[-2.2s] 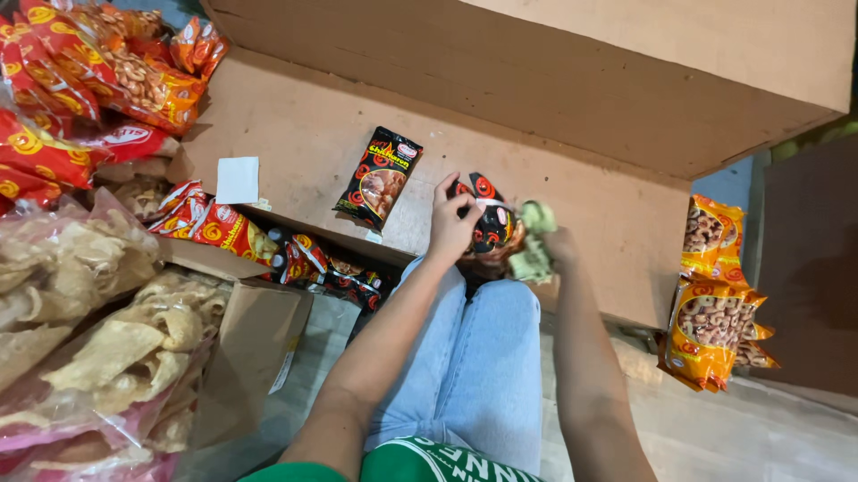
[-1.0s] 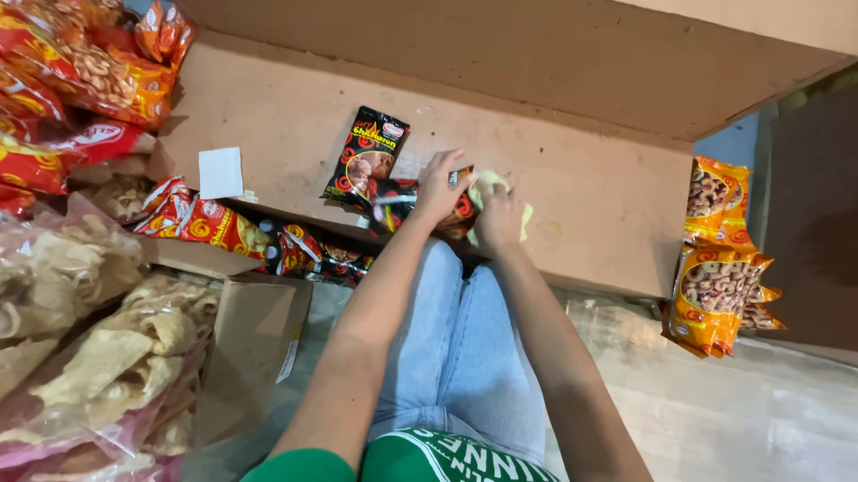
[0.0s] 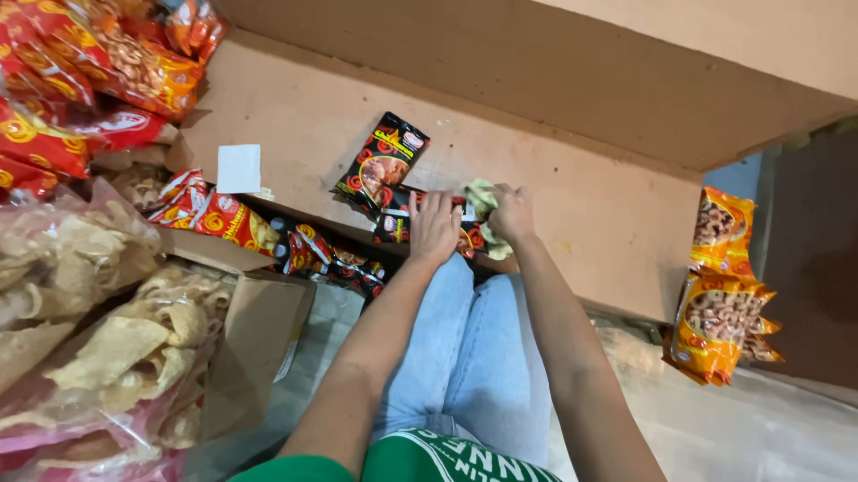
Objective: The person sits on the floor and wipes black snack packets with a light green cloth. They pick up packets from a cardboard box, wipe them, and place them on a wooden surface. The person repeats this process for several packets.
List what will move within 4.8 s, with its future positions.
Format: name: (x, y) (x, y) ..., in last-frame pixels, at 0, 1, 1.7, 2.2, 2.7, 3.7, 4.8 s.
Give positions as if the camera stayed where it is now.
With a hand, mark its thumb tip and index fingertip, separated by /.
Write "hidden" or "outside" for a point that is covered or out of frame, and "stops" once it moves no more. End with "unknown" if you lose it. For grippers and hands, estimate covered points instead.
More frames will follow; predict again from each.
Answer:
light green cloth: (485, 214) (543, 227) (513, 217) (538, 248) (520, 221) (495, 153) (494, 146)
bunch of black snack packets: (429, 221) (465, 215) (456, 208) (470, 204) (473, 176) (472, 187) (468, 202)
left hand: (466, 208)/(456, 195) (500, 198)/(470, 199) (483, 243)/(489, 201) (478, 248)/(488, 213) (494, 218)/(478, 202) (466, 229)/(445, 181) (434, 220)/(433, 178)
right hand: (493, 211)/(470, 190) (527, 242)/(521, 216) (507, 219)/(505, 201) (537, 243)/(523, 234) (525, 209)/(515, 191) (509, 184)/(482, 146) (485, 155)/(464, 142)

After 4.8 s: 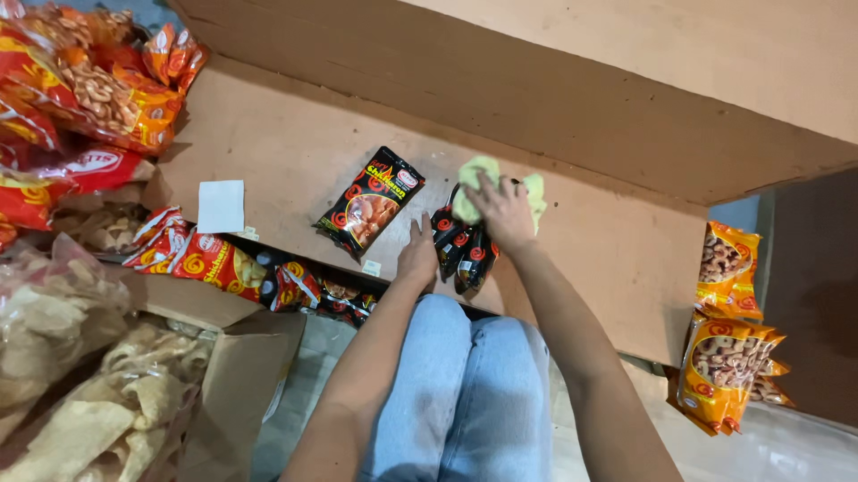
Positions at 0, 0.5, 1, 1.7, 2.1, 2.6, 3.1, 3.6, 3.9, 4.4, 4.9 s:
light green cloth: (491, 191) (463, 227) (497, 243) (576, 256) (498, 248) (495, 233) (483, 266) (478, 266) (447, 231) (468, 236) (463, 224)
bunch of black snack packets: (464, 244) (482, 220) (479, 220) (496, 220) (467, 239) (466, 274) (444, 263) (431, 260) (422, 262) (423, 258) (398, 230)
left hand: (428, 262)/(426, 218) (431, 251)/(421, 220) (489, 230)/(477, 201) (514, 245)/(489, 163) (474, 273)/(456, 224) (474, 288)/(454, 244) (455, 293)/(419, 254) (439, 287)/(396, 251) (434, 290)/(392, 259) (430, 285)/(383, 255) (412, 253)/(360, 242)
right hand: (482, 200)/(460, 187) (453, 245)/(431, 226) (489, 294)/(477, 256) (579, 268)/(587, 256) (493, 296)/(481, 257) (499, 267)/(468, 236) (491, 266)/(474, 239) (482, 264)/(470, 238) (454, 240)/(431, 225) (469, 248)/(459, 218) (456, 250)/(453, 206)

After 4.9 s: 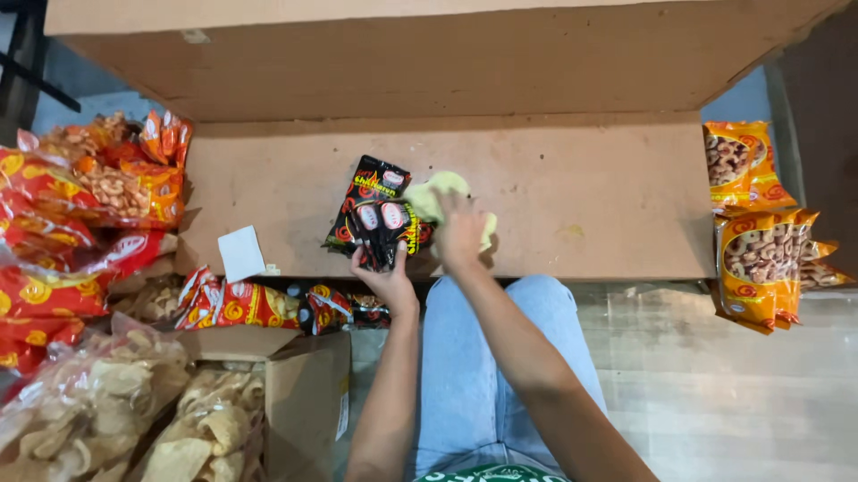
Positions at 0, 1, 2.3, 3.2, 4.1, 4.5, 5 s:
light green cloth: (446, 204) (381, 231) (507, 220) (546, 130) (625, 137) (655, 225) (568, 189)
bunch of black snack packets: (389, 228) (391, 209) (424, 225) (446, 220) (560, 188) (558, 187) (572, 202)
left hand: (407, 244)/(359, 249) (349, 225)/(345, 245) (401, 249)/(381, 247) (414, 230)/(402, 226) (552, 207)/(512, 165) (547, 205)/(509, 163) (544, 231)/(526, 171)
right hand: (448, 229)/(432, 190) (382, 257)/(354, 242) (514, 212)/(512, 198) (542, 144)/(512, 122) (609, 159)/(604, 121) (630, 230)/(659, 202) (555, 209)/(550, 176)

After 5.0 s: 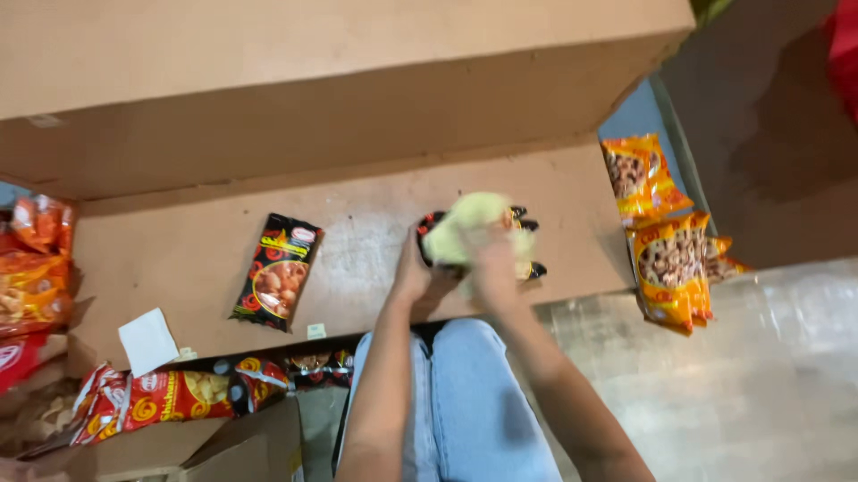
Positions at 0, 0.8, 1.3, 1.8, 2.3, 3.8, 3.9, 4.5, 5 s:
light green cloth: (477, 230) (423, 252) (402, 260) (377, 258) (377, 258) (377, 258) (377, 258) (377, 258) hidden
bunch of black snack packets: (483, 244) (473, 254) (462, 241) (478, 244) (455, 237) (438, 241) (439, 251) outside outside
left hand: (460, 276)/(434, 217) (429, 261)/(401, 249) (416, 261)/(394, 240) (459, 267)/(431, 265) (444, 243)/(439, 234) (432, 280)/(414, 260) (439, 287)/(419, 265) outside outside
right hand: (468, 251)/(457, 221) (434, 284)/(426, 247) (438, 291)/(428, 217) (441, 262)/(466, 207) (486, 245)/(490, 228) (445, 268)/(453, 236) (450, 277)/(457, 248) outside outside

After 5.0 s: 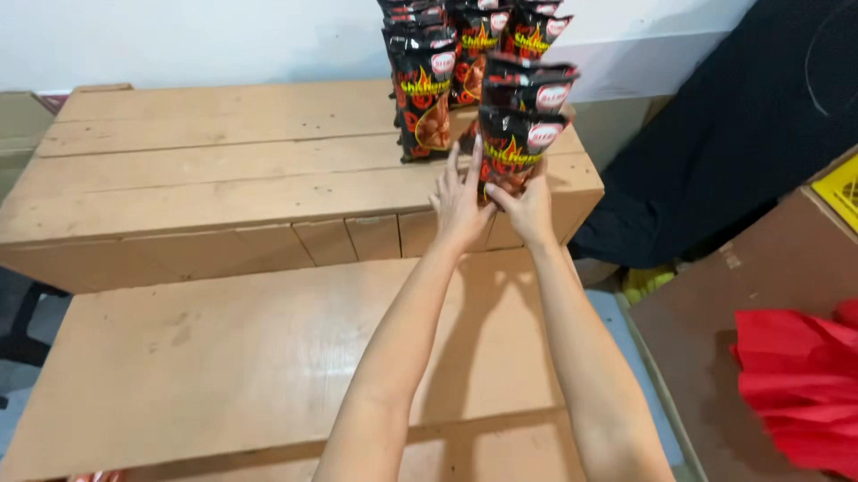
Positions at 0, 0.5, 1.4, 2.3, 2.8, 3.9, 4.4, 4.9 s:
bunch of black snack packets: (520, 131) (506, 120) (492, 83) (491, 85) (492, 88) (492, 88) hidden hidden
left hand: (503, 206)/(485, 141) (484, 184)/(473, 133) (484, 168)/(449, 131) (478, 167)/(430, 132) (472, 164)/(430, 122) (487, 164)/(451, 110) outside outside
right hand: (476, 185)/(528, 136) (476, 161)/(524, 128) (472, 125)/(515, 90) (461, 133)/(516, 87) (472, 141)/(521, 105) (479, 204)/(502, 168) outside outside

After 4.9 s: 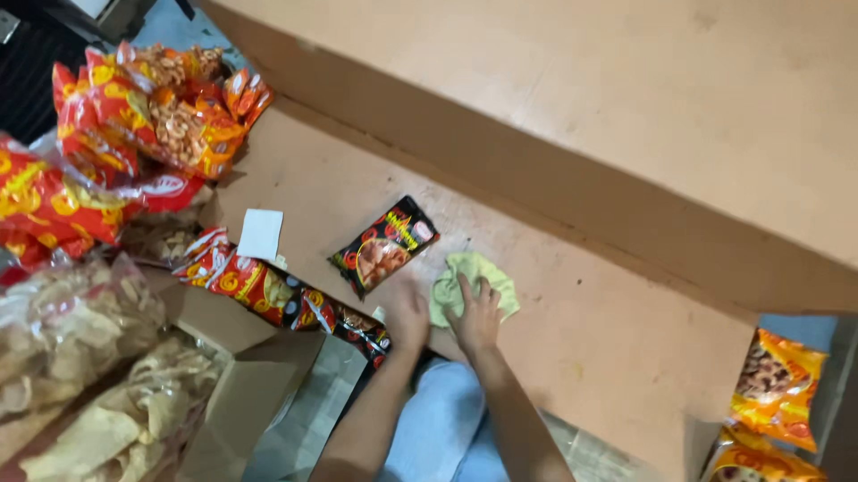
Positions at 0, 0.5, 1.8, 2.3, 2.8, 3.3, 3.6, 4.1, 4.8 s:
light green cloth: (473, 288) (466, 295) (457, 287) (469, 312) (428, 279) (423, 271) (410, 318) (479, 324) (476, 296)
black snack packet: (385, 245) (415, 268) (415, 289) (430, 276) (405, 294) (403, 300) (405, 252) (458, 269) (438, 277)
left hand: (422, 292)/(412, 272) (395, 290)/(380, 279) (376, 310)/(361, 310) (426, 316)/(412, 257) (378, 320)/(414, 319) (372, 313)/(419, 317) (381, 286)/(403, 277) (460, 319)/(455, 282) (428, 312)/(415, 270)
right hand: (444, 315)/(458, 277) (458, 319)/(477, 281) (453, 299)/(455, 264) (476, 321)/(491, 303) (417, 287)/(434, 260) (405, 300)/(409, 266) (404, 343)/(414, 311) (451, 320)/(475, 289) (447, 337)/(478, 323)

